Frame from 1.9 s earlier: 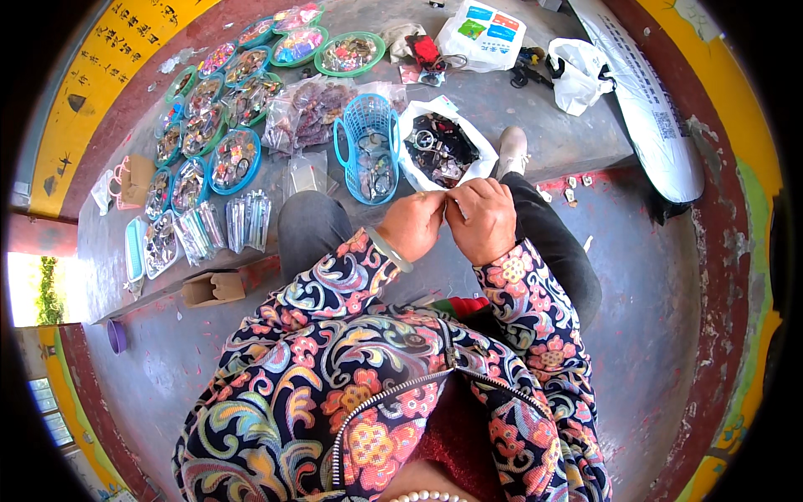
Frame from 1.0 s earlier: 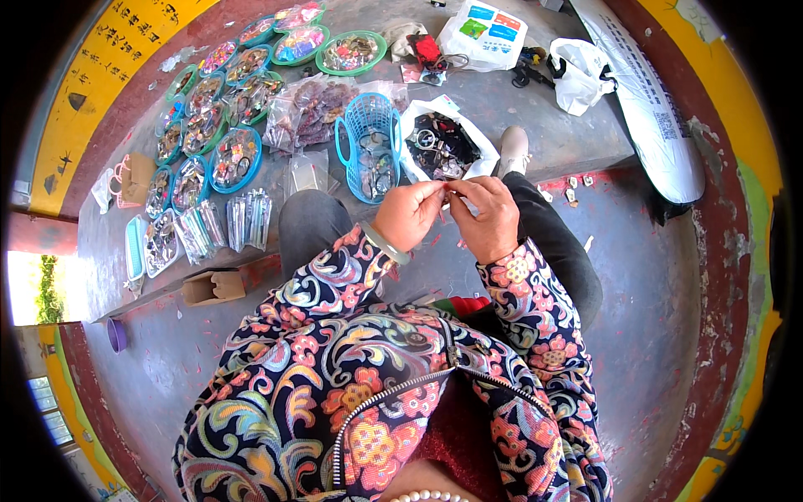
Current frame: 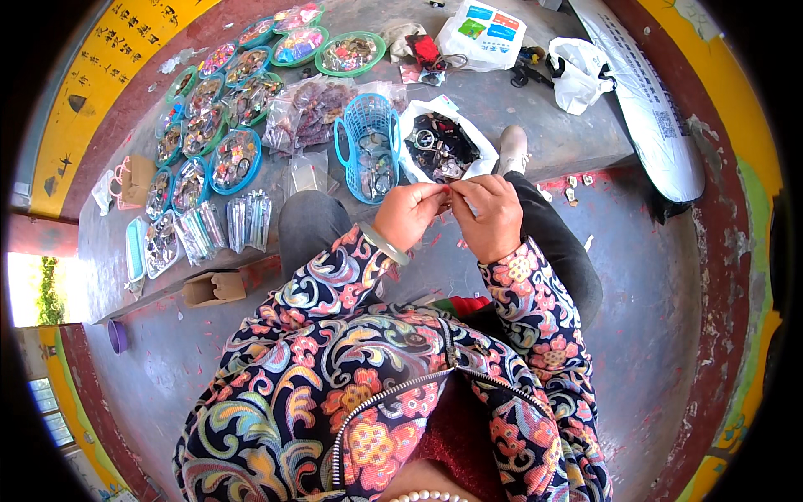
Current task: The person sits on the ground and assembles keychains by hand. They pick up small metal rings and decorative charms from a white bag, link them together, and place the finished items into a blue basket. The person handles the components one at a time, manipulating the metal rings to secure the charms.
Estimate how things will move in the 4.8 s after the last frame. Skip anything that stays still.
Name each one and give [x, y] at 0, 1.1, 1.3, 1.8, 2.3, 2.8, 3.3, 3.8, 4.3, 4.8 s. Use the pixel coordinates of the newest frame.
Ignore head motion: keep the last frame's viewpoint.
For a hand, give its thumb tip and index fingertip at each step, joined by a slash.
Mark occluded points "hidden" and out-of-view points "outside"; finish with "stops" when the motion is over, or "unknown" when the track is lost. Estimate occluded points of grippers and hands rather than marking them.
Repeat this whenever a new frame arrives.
brown cord bow hair tie: [445, 202] [446, 206] [444, 210] [436, 219] [440, 232] [440, 224] [451, 224] [448, 229] [450, 242] [449, 241]
small clear plastic bag: hidden [450, 197] [447, 196] [437, 205] [442, 217] [441, 204] [457, 204] [452, 208] [454, 212] [453, 218]
thin red peel-off strip: hidden [466, 190] [503, 180] [622, 278] hidden hidden hidden hidden hidden hidden
left hand: [442, 198]/[449, 191] [441, 194]/[454, 193] [432, 185]/[447, 186] [420, 190]/[436, 193] [425, 198]/[441, 201] [417, 196]/[438, 193] [439, 209]/[453, 199] [437, 208]/[449, 204] [435, 210]/[447, 205] [430, 211]/[442, 209]
right hand: [461, 196]/[460, 187] [476, 186]/[475, 184] [522, 174]/[517, 169] [626, 281]/[623, 277] [607, 319]/[606, 318] [461, 216]/[454, 202] [468, 211]/[461, 202] [465, 218]/[462, 208] [471, 218]/[464, 209] [474, 222]/[465, 222]

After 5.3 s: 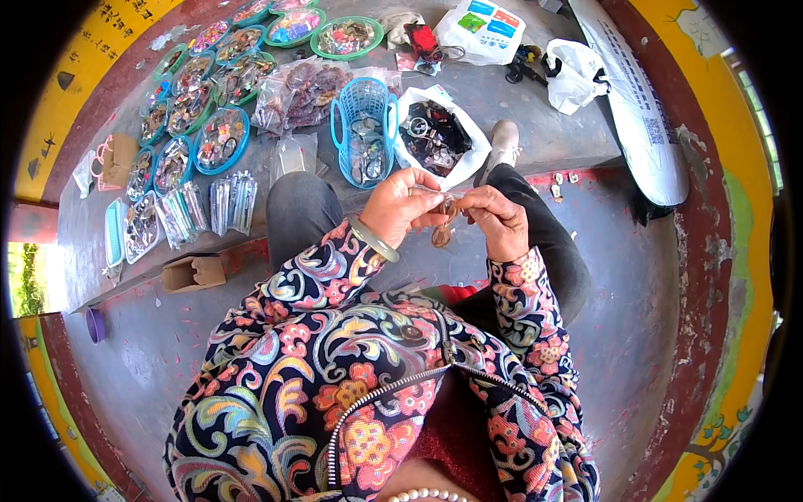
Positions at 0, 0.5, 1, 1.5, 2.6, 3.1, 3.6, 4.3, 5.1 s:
brown cord bow hair tie: [444, 223] [446, 222] [451, 225] [449, 235] [441, 194] [443, 208] [437, 197] [436, 193] [443, 196]
small clear plastic bag: [449, 202] [450, 203] [457, 203] [457, 207] [453, 198] [457, 205] [456, 195] [437, 185] [444, 196]
left hand: [436, 195]/[435, 186] [440, 198]/[444, 186] [440, 196]/[447, 188] [446, 215]/[450, 213] [416, 172]/[424, 173] [430, 186]/[441, 194] [420, 176]/[436, 183] [430, 181]/[439, 189] [443, 204]/[447, 200]
right hand: [476, 209]/[461, 204] [466, 203]/[461, 209] [471, 205]/[467, 213] [462, 212]/[461, 218] [474, 194]/[462, 202] [478, 193]/[468, 195] [473, 193]/[463, 193] [465, 219]/[456, 197] [460, 203]/[458, 204]

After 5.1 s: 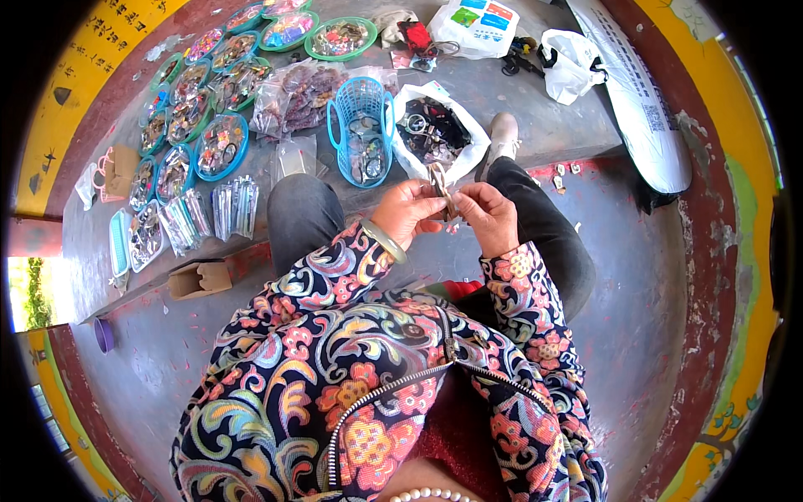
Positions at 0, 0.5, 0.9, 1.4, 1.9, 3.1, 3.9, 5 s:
brown cord bow hair tie: [442, 191] [444, 190] [449, 204] [451, 213] [462, 204] [449, 174] [412, 154] hidden
small clear plastic bag: [443, 191] [445, 190] [449, 204] [451, 211] [461, 204] [449, 176] [413, 154] hidden
left hand: [442, 199]/[446, 194] [440, 197]/[444, 192] [435, 185]/[444, 186] [434, 184]/[444, 188] [446, 193]/[452, 202] [429, 188]/[436, 190] [414, 171]/[421, 172] [366, 165]/[371, 168]
right hand: [459, 197]/[458, 198] [460, 194]/[458, 194] [461, 195]/[457, 196] [467, 192]/[462, 190] [483, 184]/[476, 186] [462, 193]/[461, 201] [474, 191]/[470, 195] [458, 209]/[452, 215]

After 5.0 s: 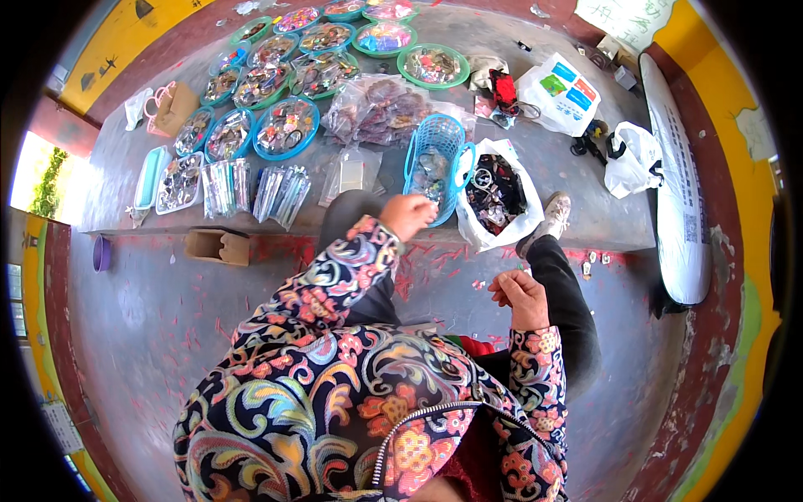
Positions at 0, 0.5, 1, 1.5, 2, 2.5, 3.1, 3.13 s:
stack of small plastic bags with red edge: [351, 174] [351, 174] [351, 174] [349, 172] [352, 172] [361, 149] [499, 295] [501, 297]
left hand: [429, 205]/[432, 209] [277, 177]/[285, 181] [350, 194]/[343, 199] [348, 186]/[340, 182] [354, 186]/[340, 178] [364, 161]/[363, 153] [487, 292]/[497, 276] [488, 293]/[498, 277]
right hand: [504, 278]/[497, 282] [566, 280]/[558, 286] [529, 277]/[522, 285] [518, 277]/[512, 284] [513, 279]/[508, 286] [507, 280]/[502, 285] [505, 273]/[516, 263] [507, 273]/[515, 265]

